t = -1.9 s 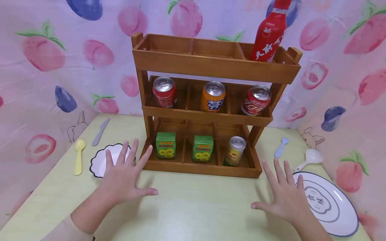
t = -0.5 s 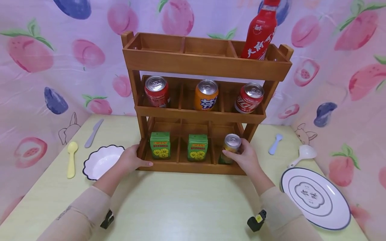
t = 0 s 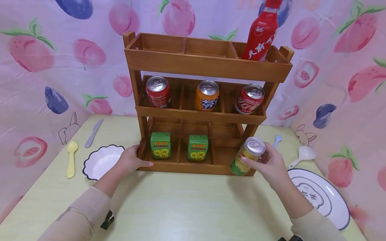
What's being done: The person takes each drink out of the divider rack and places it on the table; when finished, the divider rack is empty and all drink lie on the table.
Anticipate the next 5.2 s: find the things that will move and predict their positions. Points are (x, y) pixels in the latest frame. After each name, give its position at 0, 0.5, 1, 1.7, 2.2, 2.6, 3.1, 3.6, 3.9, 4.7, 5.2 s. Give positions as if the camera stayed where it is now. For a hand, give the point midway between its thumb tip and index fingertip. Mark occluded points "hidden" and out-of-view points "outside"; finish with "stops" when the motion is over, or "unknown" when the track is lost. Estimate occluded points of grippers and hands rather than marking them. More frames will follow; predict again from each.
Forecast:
slim yellow-green can: (248, 156) (250, 177) stops
green chrysanthemum tea carton: (198, 148) (198, 148) (198, 148) (197, 148) (197, 149) (205, 151) (213, 174) stops
right hand: (243, 149) (244, 167) (246, 162) (201, 140) (199, 142) (208, 145) (215, 167) (218, 168) (218, 158) (166, 138) (166, 140)

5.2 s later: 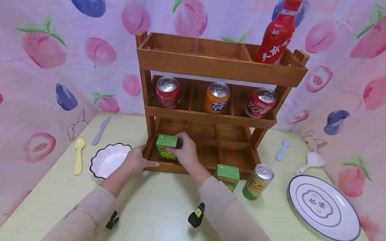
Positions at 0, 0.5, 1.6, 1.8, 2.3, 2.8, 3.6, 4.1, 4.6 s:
green chrysanthemum tea carton: (167, 147) (188, 162) (191, 177) stops
red Coca-Cola can with yellow marking: (261, 103) (261, 103) (261, 103) (261, 103) (261, 103) (260, 103) (190, 156) (152, 191) (153, 189)
right hand: (173, 141) (192, 155) (195, 165) (200, 158) (259, 106) (253, 101) (189, 151) (152, 184) (152, 182)

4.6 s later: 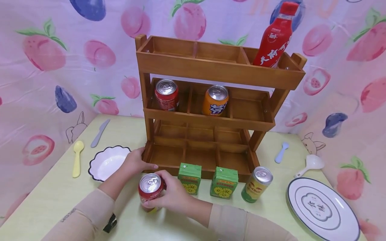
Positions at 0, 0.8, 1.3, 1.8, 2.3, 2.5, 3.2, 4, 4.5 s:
orange Fanta can: (215, 101) (215, 101) (216, 101) (222, 106) (191, 198) (188, 206) (186, 208) stops
right hand: (151, 185) (216, 104) (213, 101) (219, 109) (191, 189) (188, 197) (187, 183) (167, 95) (167, 98)

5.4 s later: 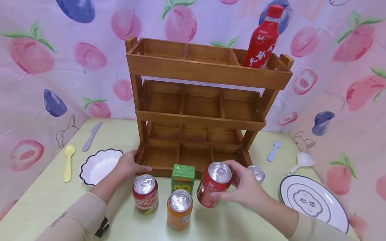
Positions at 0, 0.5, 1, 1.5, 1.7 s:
red cola can: (214, 184) (214, 209) stops
right hand: (212, 175) (213, 199) (215, 192) (269, 56) (269, 42)

